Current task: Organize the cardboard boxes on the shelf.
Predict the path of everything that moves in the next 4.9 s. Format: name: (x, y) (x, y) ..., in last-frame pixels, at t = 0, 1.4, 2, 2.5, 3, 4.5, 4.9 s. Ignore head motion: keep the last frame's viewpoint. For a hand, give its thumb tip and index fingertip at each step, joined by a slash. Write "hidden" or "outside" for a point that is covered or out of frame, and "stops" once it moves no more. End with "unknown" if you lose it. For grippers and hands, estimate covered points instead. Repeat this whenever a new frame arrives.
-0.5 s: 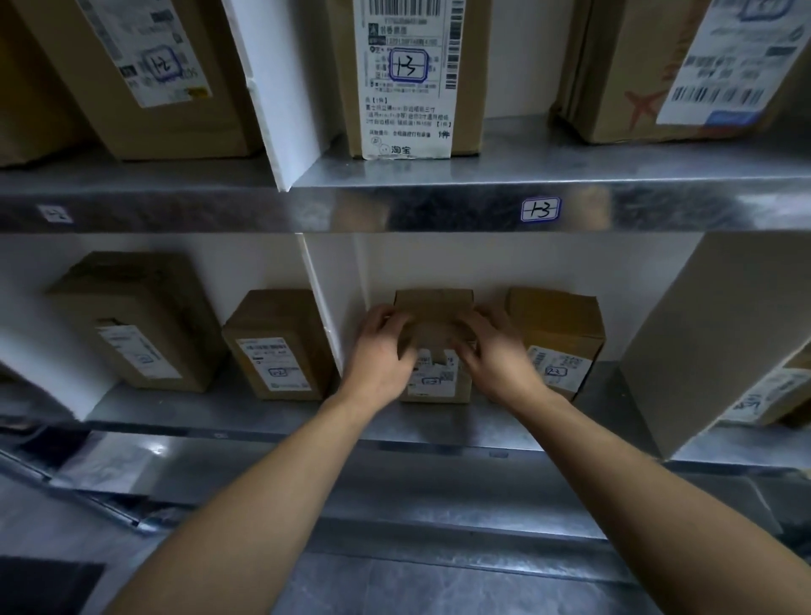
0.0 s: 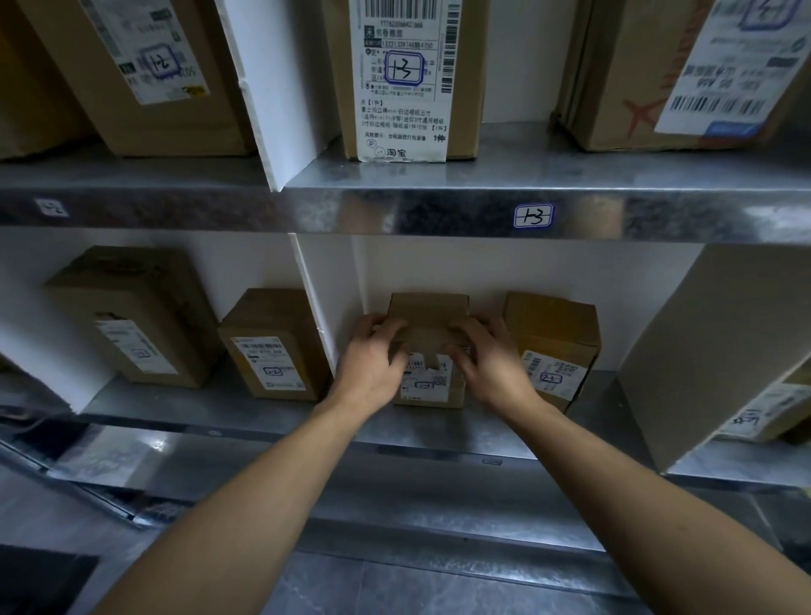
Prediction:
small orange-brown cardboard box: (553, 345) (553, 345) (549, 350) (567, 351) (569, 354) stops
left hand: (405, 344)/(404, 319) (518, 349)/(518, 313) (530, 330)/(519, 302) (551, 340)/(540, 312) (557, 346)/(542, 316) (713, 486)/(702, 439) outside
right hand: (454, 351)/(455, 328) (572, 373)/(587, 352) (577, 345)/(577, 320) (594, 346)/(594, 323) (600, 350)/(597, 329) (796, 504)/(796, 461) outside

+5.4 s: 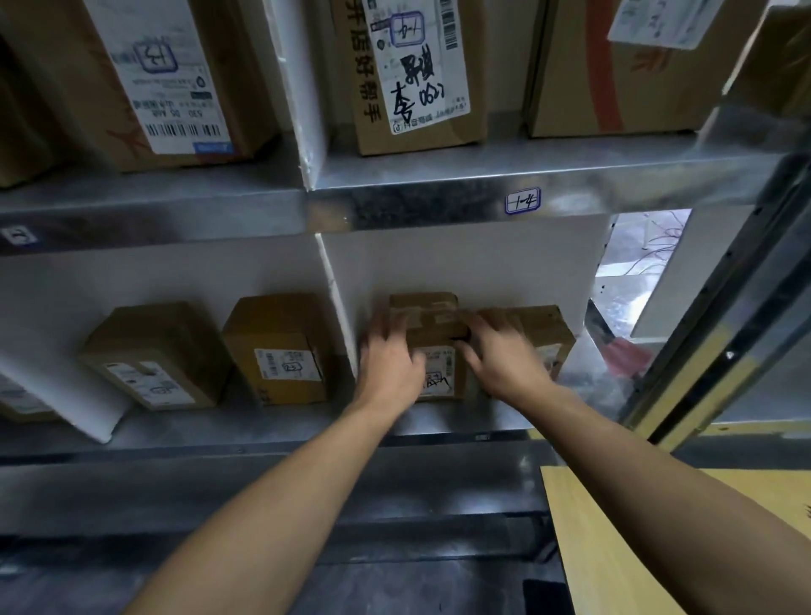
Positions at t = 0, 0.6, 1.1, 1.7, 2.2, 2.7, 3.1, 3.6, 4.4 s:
small dark brown box with white label: (539, 340) (539, 340) (539, 340) (524, 348) (525, 347) (530, 349) (531, 347) stops
left hand: (418, 344)/(405, 308) (415, 344)/(409, 318) (410, 343)/(405, 316) (493, 335)/(495, 308) (519, 352)/(518, 319) (523, 351)/(520, 325) (524, 345)/(519, 323) stops
right hand: (459, 342)/(460, 311) (464, 346)/(462, 321) (457, 343)/(456, 318) (534, 339)/(534, 322) (557, 345)/(557, 322) (560, 349)/(560, 327) (562, 342)/(563, 322) (564, 343)/(567, 323) (571, 342)/(572, 319)

